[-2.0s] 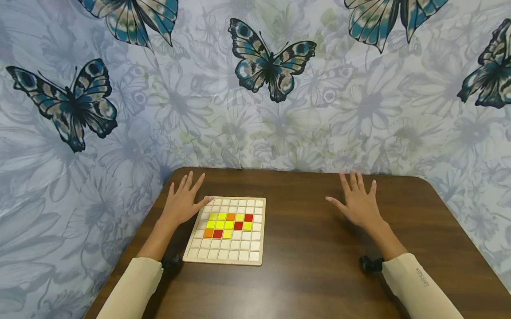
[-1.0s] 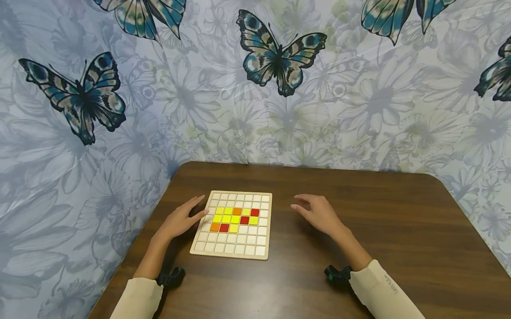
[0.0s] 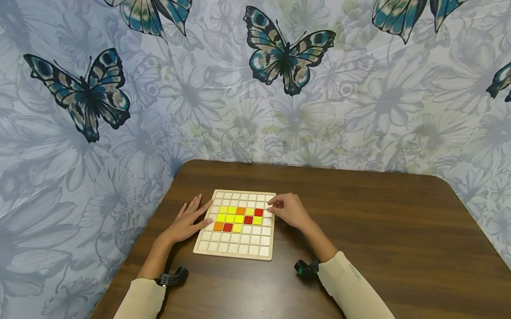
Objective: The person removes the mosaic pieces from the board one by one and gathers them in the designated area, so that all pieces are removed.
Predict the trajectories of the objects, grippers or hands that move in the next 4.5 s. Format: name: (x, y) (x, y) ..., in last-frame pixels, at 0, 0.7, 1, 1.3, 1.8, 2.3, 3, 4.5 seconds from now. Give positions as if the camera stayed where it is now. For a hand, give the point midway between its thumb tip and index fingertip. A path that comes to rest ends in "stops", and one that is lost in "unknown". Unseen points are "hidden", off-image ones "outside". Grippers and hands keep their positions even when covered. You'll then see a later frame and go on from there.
red square tile: (259, 213) (259, 212) (259, 213) (258, 213) (258, 212) (258, 213) (257, 213) (280, 196)
right hand: (262, 207) (256, 211) (255, 213) (255, 214) (255, 211) (254, 210) (254, 211) (276, 193)

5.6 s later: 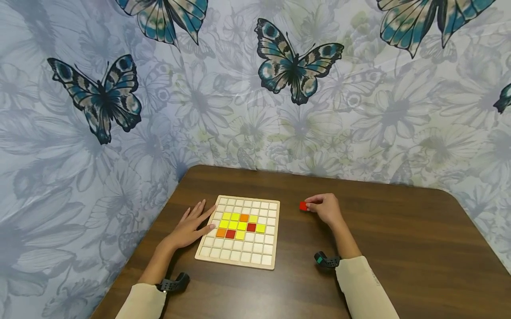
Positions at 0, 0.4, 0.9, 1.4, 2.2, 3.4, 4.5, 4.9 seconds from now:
right hand: (300, 204) (300, 205) (299, 205) (300, 205) (299, 204) (260, 224) (257, 228) (257, 226)

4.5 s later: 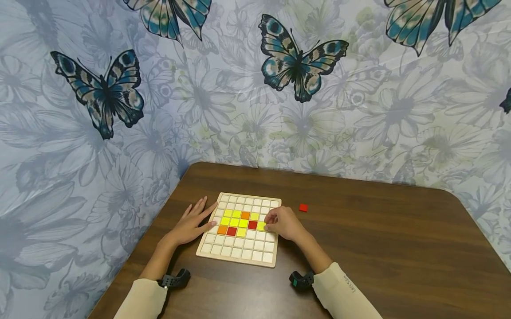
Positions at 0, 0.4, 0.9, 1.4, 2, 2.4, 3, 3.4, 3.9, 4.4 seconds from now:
yellow square tile: (261, 226) (262, 226) (262, 226) (270, 219) (280, 212) (289, 207) (301, 203) (308, 204) (312, 206) (311, 207)
right hand: (259, 226) (258, 223) (257, 223) (264, 215) (276, 208) (285, 204) (297, 201) (304, 200) (309, 203) (308, 204)

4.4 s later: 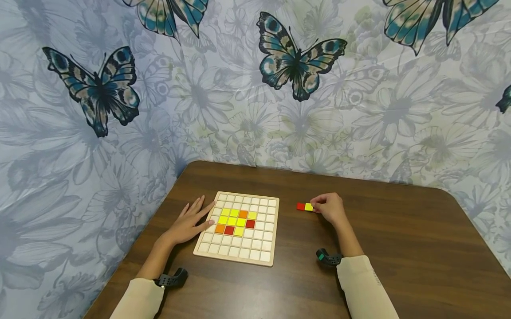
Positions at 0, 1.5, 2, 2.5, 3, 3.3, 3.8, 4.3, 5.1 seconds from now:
right hand: (305, 203) (303, 198) (293, 196) (275, 202) (263, 209) (257, 212) (251, 214) (250, 214) (247, 212)

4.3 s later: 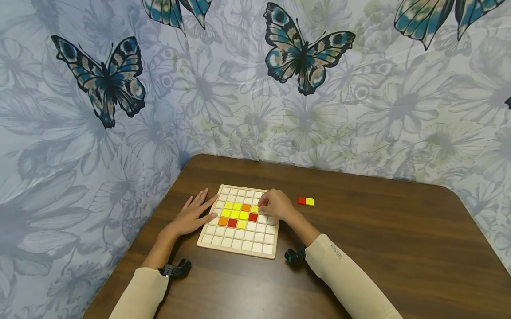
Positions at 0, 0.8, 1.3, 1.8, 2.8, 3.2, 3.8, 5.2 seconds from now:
pale yellow square tile: (255, 209) (255, 209) (255, 209) (261, 209) (278, 204) (290, 197) (302, 192) (319, 200)
right hand: (253, 208) (250, 205) (250, 206) (256, 207) (274, 200) (285, 195) (298, 190) (315, 196)

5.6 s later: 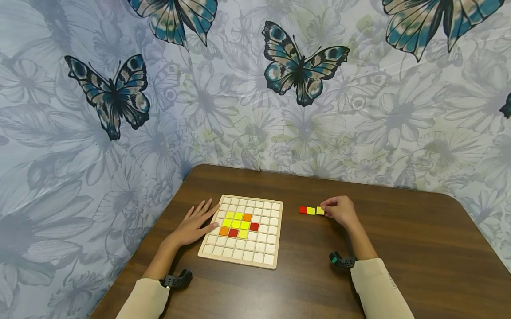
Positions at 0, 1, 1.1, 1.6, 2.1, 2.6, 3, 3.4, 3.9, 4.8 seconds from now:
right hand: (315, 207) (314, 207) (314, 206) (306, 196) (285, 202) (260, 218) (254, 224) (250, 227) (250, 228) (247, 224)

